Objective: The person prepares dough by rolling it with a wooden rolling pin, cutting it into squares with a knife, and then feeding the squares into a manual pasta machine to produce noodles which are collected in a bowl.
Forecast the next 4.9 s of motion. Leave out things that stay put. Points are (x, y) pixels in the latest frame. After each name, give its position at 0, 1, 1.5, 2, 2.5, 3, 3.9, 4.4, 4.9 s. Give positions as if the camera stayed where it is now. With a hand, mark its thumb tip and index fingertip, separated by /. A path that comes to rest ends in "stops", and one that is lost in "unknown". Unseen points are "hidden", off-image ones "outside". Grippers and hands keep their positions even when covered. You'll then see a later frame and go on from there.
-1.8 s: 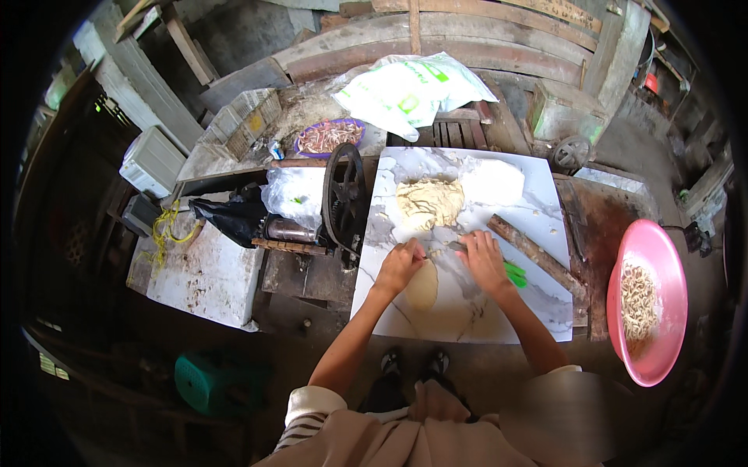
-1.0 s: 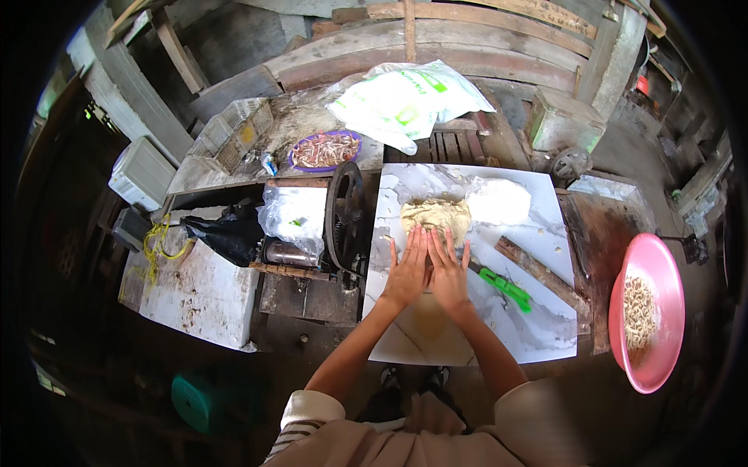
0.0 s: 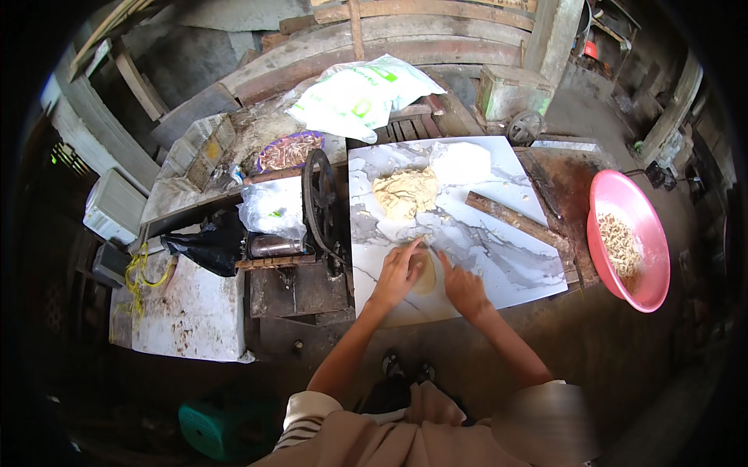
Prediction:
green-handled knife: (438, 255) (435, 283) (464, 264) (471, 250) (480, 261) (480, 261) (436, 260) (408, 272) (415, 290)
dough trimming strip: hidden hidden hidden (413, 243) (417, 230) (395, 208) hidden hidden hidden
left hand: (419, 265)/(420, 236) (421, 272)/(424, 248) (425, 268)/(425, 250) (424, 261)/(423, 249) (423, 226)/(420, 222) (402, 208)/(376, 196) (404, 291)/(400, 262) stops
right hand: (452, 278)/(445, 248) (436, 310)/(440, 274) (463, 289)/(467, 259) (465, 249)/(464, 231) (424, 244)/(426, 231) (406, 211)/(421, 205) (440, 283)/(442, 253) (416, 297)/(416, 258) (414, 310)/(415, 271)

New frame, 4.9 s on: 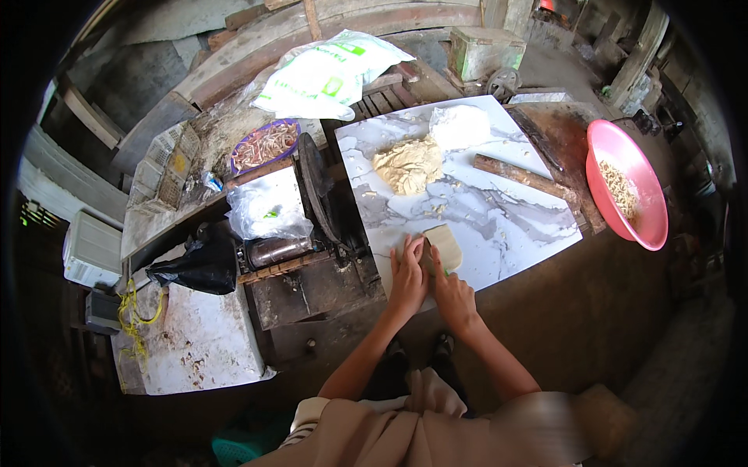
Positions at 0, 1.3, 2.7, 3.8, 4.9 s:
green-handled knife: (441, 265) (481, 190) (482, 205) (473, 250) (503, 233)
left hand: (423, 268)/(419, 241) (421, 216)/(415, 208) (463, 273)/(446, 245) (463, 296)/(451, 269) (445, 271)/(442, 265)
right hand: (441, 285)/(437, 246) (486, 202)/(486, 177) (482, 219)/(485, 200) (461, 258)/(465, 248) (493, 242)/(495, 230)

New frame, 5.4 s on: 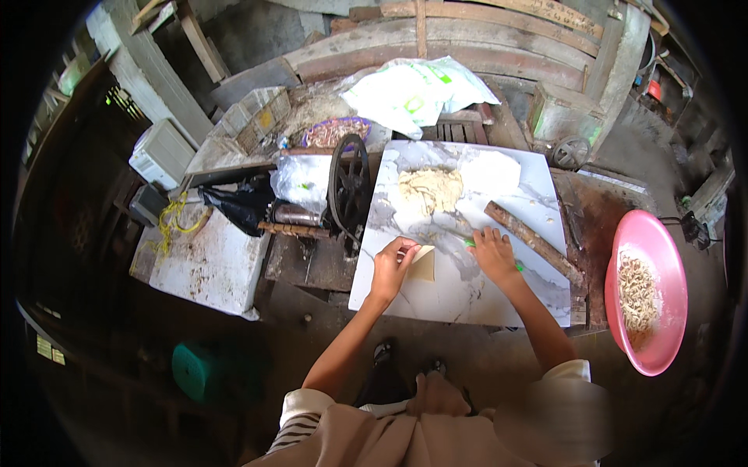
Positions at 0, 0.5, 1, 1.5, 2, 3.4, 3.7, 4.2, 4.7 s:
flat dough sheet: (423, 265) (423, 265) (423, 265) (422, 268) (424, 268) (443, 281) (510, 306) (617, 406) (676, 360)
dough trimming strip: (421, 251) (425, 193) hidden hidden hidden hidden hidden hidden hidden
left hand: (417, 248)/(413, 246) (420, 200)/(419, 189) (424, 227)/(428, 194) (412, 269)/(418, 249) (419, 257)/(420, 248) (442, 270)/(452, 265) (509, 291)/(520, 287) (624, 398)/(629, 391) (677, 346)/(676, 341)
right hand: (467, 249)/(476, 234) (433, 218)/(434, 193) (432, 229)/(435, 196) (436, 272)/(437, 253) (432, 260)/(435, 250) (459, 268)/(459, 261) (535, 314)/(520, 304) (609, 414)/(610, 409) (674, 376)/(675, 370)

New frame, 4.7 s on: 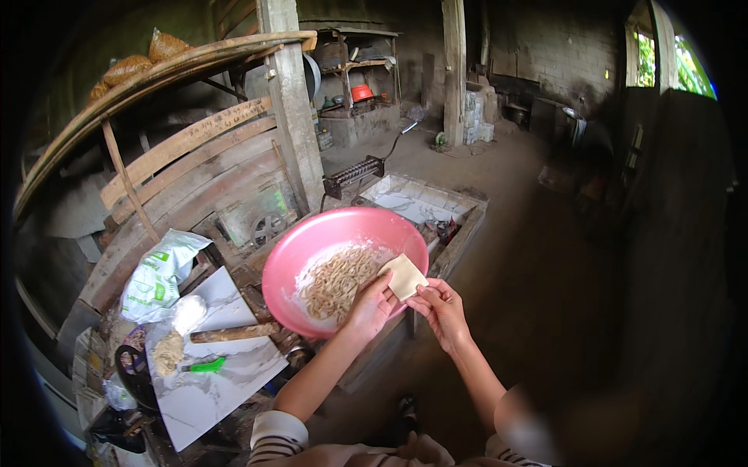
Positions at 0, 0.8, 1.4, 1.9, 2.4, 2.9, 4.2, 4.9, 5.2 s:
flat dough sheet: (403, 277) (364, 181) (343, 166) (342, 170) (342, 171) (339, 176) (334, 191) stops
pasta machine crank handle: (403, 132) (403, 132) (403, 132) (399, 140) (389, 143) (376, 163) (404, 173) (386, 143) (373, 149)
left hand: (387, 271)/(396, 265) (358, 171)/(358, 168) (342, 157)/(341, 156) (341, 161)/(341, 160) (342, 163)/(340, 161) (339, 169)/(335, 166) (327, 210)/(332, 200) (328, 212)/(331, 204) (330, 206)/(332, 197)
right hand: (421, 286)/(420, 280) (384, 194)/(377, 190) (412, 137)/(406, 139) (406, 133)/(401, 132) (390, 135)/(390, 136) (367, 145)/(368, 148) (410, 169)/(419, 178) (382, 120)/(389, 130) (367, 127)/(373, 139)

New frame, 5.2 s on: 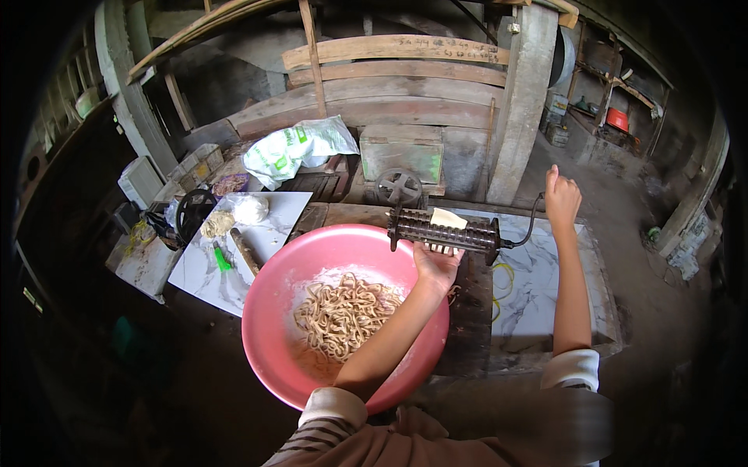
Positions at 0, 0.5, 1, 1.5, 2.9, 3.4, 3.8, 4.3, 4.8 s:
flat dough sheet: (448, 221) (441, 238) (439, 248) (440, 254) (323, 300) (336, 287) (342, 280) hidden hidden
pasta machine crank handle: (536, 205) (516, 259) (539, 274) (537, 204) (509, 261) stops
left hand: (420, 233)/(436, 223) (420, 239)/(434, 229) (420, 240)/(436, 231) (423, 238)/(431, 236) (321, 276)/(333, 278) (330, 274)/(339, 266) (336, 278)/(347, 265) (333, 262)/(342, 262) (346, 259)/(351, 255)
right hand: (551, 168)/(552, 191) (520, 263)/(519, 279) (566, 266)/(566, 292) (556, 169)/(558, 192) (344, 299)/(344, 293) (353, 286)/(357, 271) (360, 285)/(362, 278) (374, 264)/(375, 260) (377, 261)/(372, 255)

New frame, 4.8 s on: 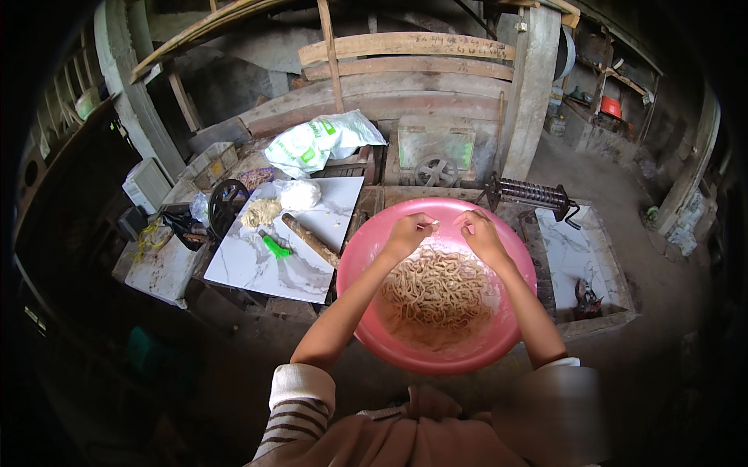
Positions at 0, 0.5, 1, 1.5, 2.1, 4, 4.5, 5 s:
small dough lump: hidden hidden hidden hidden hidden (266, 199) (273, 217) (290, 227)
left hand: (433, 229)/(434, 227) (382, 230)/(384, 225) (246, 383)/(253, 385) (268, 442)/(271, 442) (233, 354)/(236, 354) (254, 198)/(260, 193) (262, 195)/(273, 191) (288, 221)/(298, 212)
right hand: (463, 228)/(458, 223) (416, 238)/(410, 239) (340, 387)/(344, 377) (356, 391)/(363, 388) (305, 362)/(309, 364) (269, 188)/(271, 188) (289, 200)/(275, 209) (284, 220)/(293, 211)

